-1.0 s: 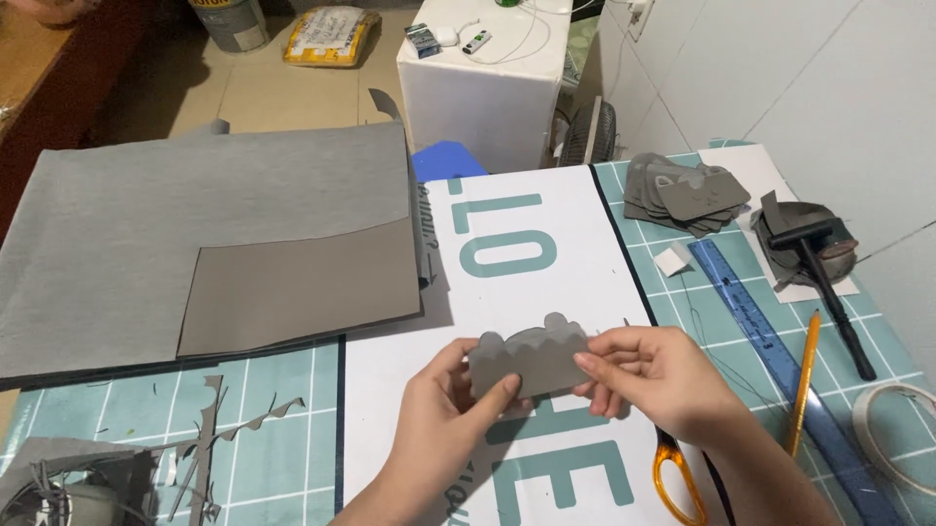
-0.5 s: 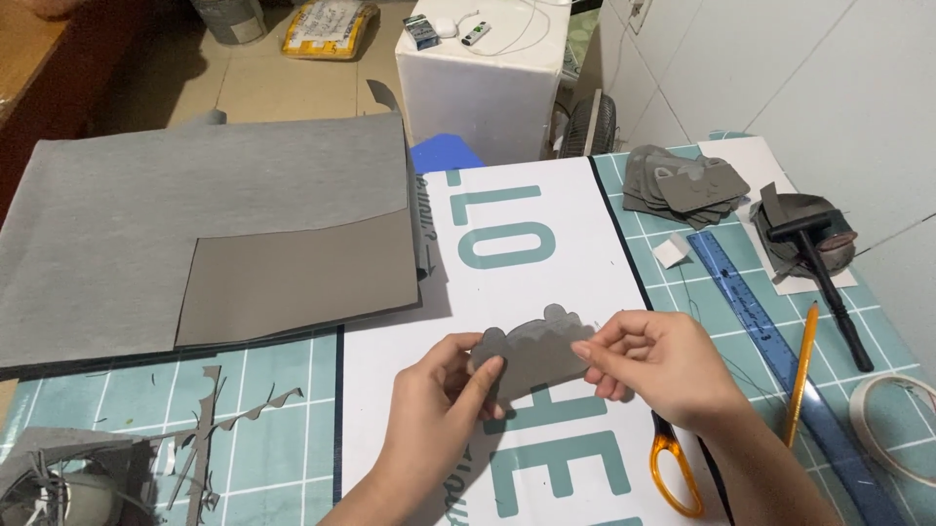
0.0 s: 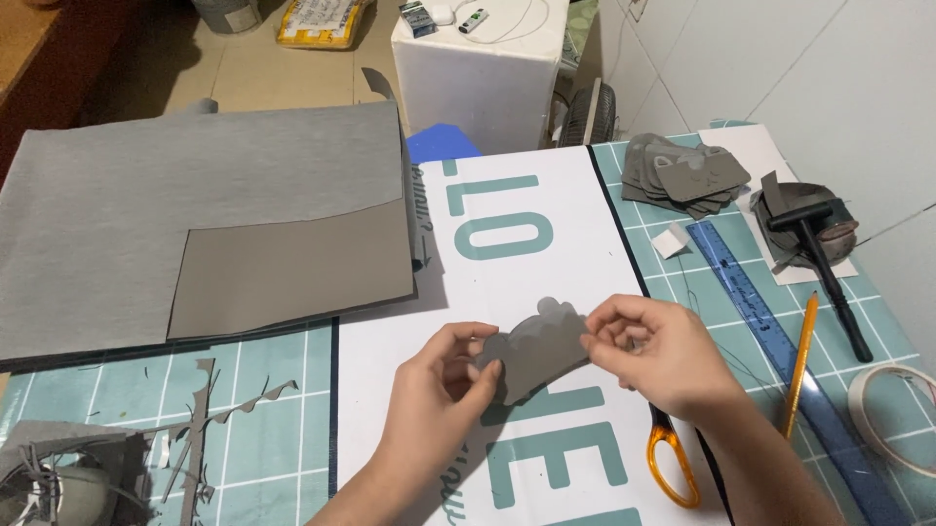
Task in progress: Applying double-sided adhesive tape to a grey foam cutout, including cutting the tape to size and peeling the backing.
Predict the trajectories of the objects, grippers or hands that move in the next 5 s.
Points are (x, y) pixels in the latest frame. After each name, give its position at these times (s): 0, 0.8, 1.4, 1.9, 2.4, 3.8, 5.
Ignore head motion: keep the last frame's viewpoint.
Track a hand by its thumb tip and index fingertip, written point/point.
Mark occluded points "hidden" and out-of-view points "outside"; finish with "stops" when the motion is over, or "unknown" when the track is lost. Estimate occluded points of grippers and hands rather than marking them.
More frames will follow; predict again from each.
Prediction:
grey foam cutout with ears: (534, 348) (511, 375) (519, 374) stops
orange and black scissors: (661, 424) (661, 424) (657, 405) (666, 360) (665, 354) (675, 365) (684, 373)
black hand roller: (818, 260) (818, 260) (818, 260) (818, 260) (818, 260) (818, 260) (857, 214)
left hand: (494, 367)/(499, 338) (529, 430)/(523, 417) (579, 494)/(545, 407) (584, 525)/(559, 418) (566, 473)/(560, 426) (569, 450)/(561, 433) (578, 441)/(554, 410)
right hand: (585, 344)/(586, 343) (627, 294)/(633, 299) (651, 436)/(668, 386) (659, 370)/(685, 342) (657, 367)/(670, 334) (662, 366)/(665, 341) (863, 250)/(877, 250)

